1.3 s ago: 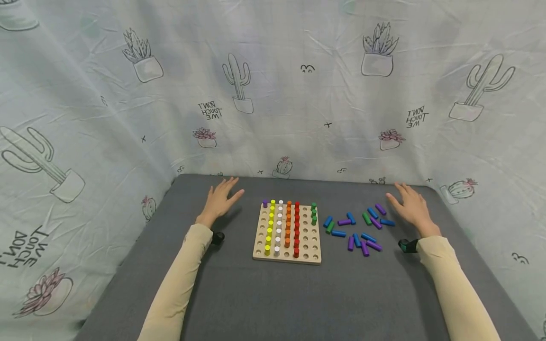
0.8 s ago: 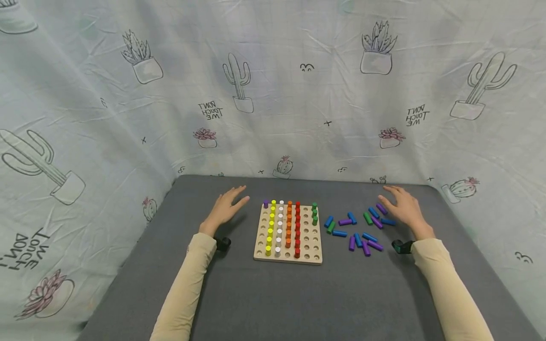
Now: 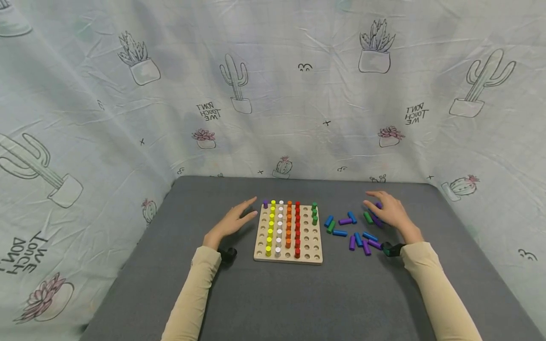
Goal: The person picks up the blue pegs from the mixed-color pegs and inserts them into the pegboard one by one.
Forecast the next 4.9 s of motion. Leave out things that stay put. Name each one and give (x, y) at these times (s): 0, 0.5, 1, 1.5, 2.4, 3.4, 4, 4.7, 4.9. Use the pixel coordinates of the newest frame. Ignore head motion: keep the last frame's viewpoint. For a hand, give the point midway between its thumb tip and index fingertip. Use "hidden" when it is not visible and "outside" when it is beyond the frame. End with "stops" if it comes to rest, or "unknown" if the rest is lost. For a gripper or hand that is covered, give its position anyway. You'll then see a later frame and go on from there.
blue cylindrical peg: (328, 221) (328, 221) (328, 221) (328, 221) (328, 221) (327, 219) (328, 217) (328, 210) (328, 209)
left hand: (252, 206) (256, 213) (257, 216) (257, 219) (258, 221) unknown
right hand: (365, 199) (355, 200) (345, 205) (337, 209) (324, 222) (321, 223) (321, 219) (322, 213) (322, 212)

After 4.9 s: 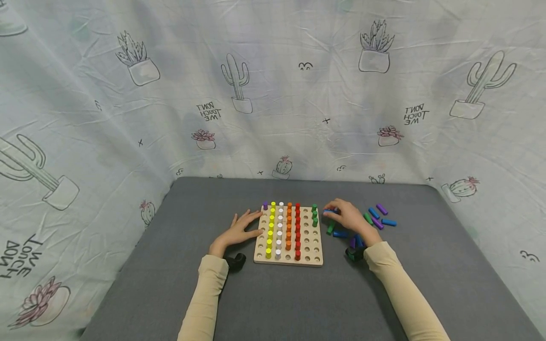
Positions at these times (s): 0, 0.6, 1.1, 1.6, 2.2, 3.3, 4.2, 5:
blue cylindrical peg: (328, 211) (329, 207) (329, 205) (327, 204) (323, 204) (310, 203) (306, 204) (306, 207)
right hand: (323, 214) (323, 211) (324, 209) (323, 206) (320, 204) (307, 203) (306, 204) (304, 206)

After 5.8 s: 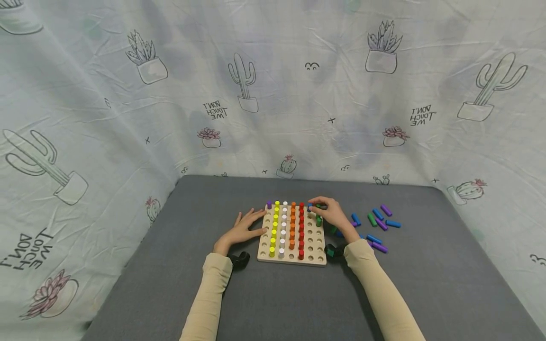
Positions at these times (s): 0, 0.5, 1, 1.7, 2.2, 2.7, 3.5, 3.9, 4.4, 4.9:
right hand: (307, 207) (313, 204) (320, 205) (328, 208) (334, 213) (340, 217) (342, 225) (340, 229) (340, 233) (340, 235)

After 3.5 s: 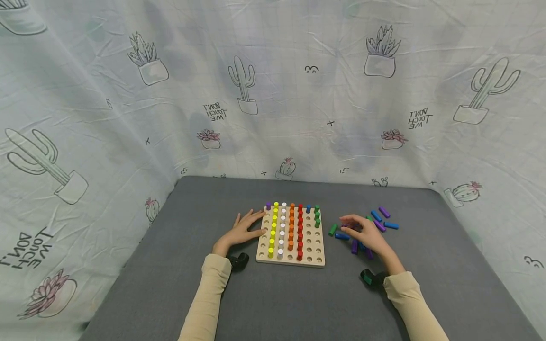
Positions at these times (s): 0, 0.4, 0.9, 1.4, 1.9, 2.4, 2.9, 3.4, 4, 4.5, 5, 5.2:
blue cylindrical peg: (341, 236) (341, 236) (341, 236) (341, 236) (341, 236) (340, 233) (340, 229) (341, 223) (339, 217) (333, 215) (328, 213) (325, 211)
right hand: (341, 225) (339, 230) (339, 234) (338, 236) (337, 237) (337, 235) (336, 232) (338, 225) (336, 219) (330, 217) (325, 215) (323, 213)

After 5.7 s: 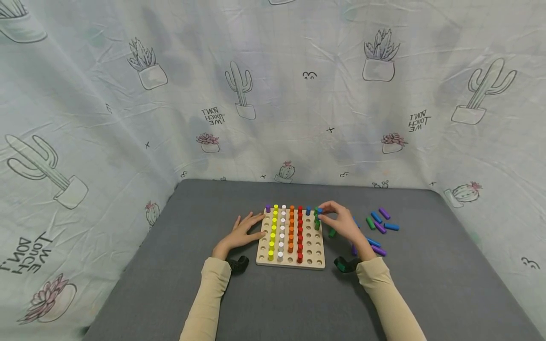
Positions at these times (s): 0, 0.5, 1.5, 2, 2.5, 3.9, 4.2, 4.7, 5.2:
blue cylindrical peg: (321, 211) (316, 211) (311, 211) (310, 213) (308, 215) stops

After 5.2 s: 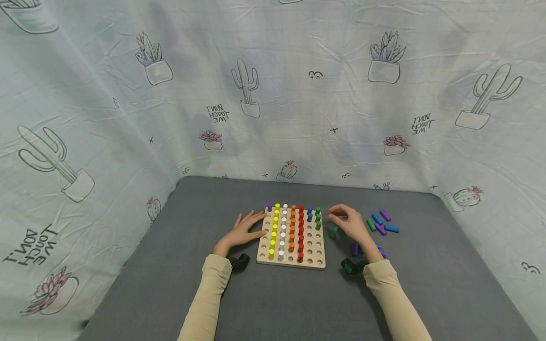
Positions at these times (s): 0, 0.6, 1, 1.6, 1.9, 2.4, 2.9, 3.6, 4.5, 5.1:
right hand: (328, 215) (339, 216) (347, 216) (353, 217) (353, 219) (354, 221) (355, 222) (355, 222) (351, 221) (345, 221)

